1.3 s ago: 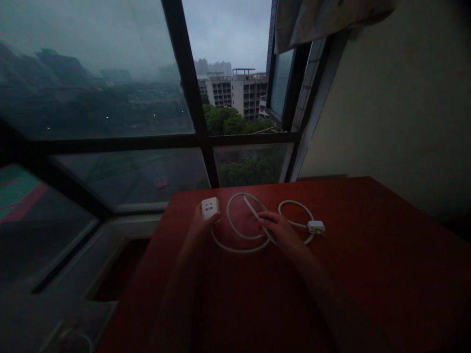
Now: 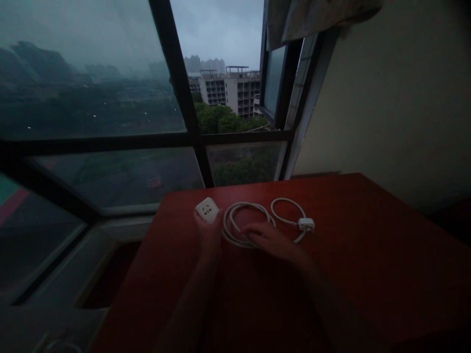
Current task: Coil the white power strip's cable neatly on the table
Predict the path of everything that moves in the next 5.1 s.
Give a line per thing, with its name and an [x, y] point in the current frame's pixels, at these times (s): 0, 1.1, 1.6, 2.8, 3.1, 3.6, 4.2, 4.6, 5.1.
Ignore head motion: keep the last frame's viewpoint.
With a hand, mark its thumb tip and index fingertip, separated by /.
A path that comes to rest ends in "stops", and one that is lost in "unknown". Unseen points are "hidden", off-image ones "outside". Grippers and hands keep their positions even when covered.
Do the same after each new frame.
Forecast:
white power strip with cable: [208, 210] [207, 214] [208, 215] [230, 224] [242, 215] [243, 215] [292, 191] [289, 187] [266, 198]
left hand: [222, 209]/[202, 205] [213, 213]/[202, 204] [210, 215]/[203, 207] [228, 219]/[227, 214] [226, 211]/[236, 212] [238, 224]/[237, 212] [238, 232]/[239, 229] [236, 235]/[233, 222] [260, 230]/[261, 214]
right hand: [249, 235]/[238, 235] [268, 219]/[269, 215] [269, 217]/[267, 208] [245, 235]/[245, 237] [242, 242]/[242, 243] [240, 229]/[251, 208] [287, 196]/[287, 195] [292, 194]/[286, 192] [263, 210]/[261, 205]

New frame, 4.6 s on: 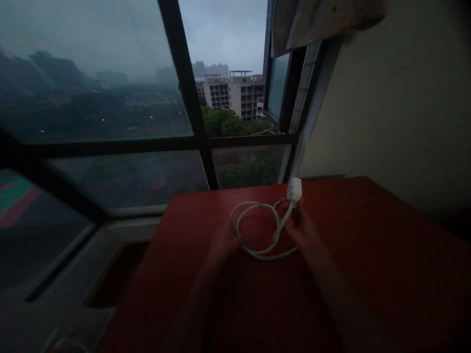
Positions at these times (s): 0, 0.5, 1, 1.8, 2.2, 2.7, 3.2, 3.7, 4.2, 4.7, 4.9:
white power strip with cable: [294, 190] [271, 201] [192, 186] [190, 194] [184, 196] [181, 196] [228, 208] [227, 209] [214, 209] [205, 209] [205, 208]
left hand: [241, 237]/[238, 224] [266, 232]/[267, 217] [195, 203]/[203, 205] [195, 205]/[201, 204] [193, 205]/[198, 203] [190, 204]/[196, 204] [240, 220]/[238, 227] [235, 226]/[228, 228] [216, 225]/[213, 229] [209, 221]/[204, 226] [217, 217]/[213, 222]
right hand: [297, 197]/[291, 195] [268, 213]/[266, 208] [276, 225]/[280, 222] [264, 231]/[262, 213] [244, 249]/[242, 246] [276, 210]/[275, 207] [269, 215]/[269, 212] [256, 242]/[248, 239] [280, 224]/[281, 220] [272, 222]/[267, 223] [277, 216]/[273, 212]

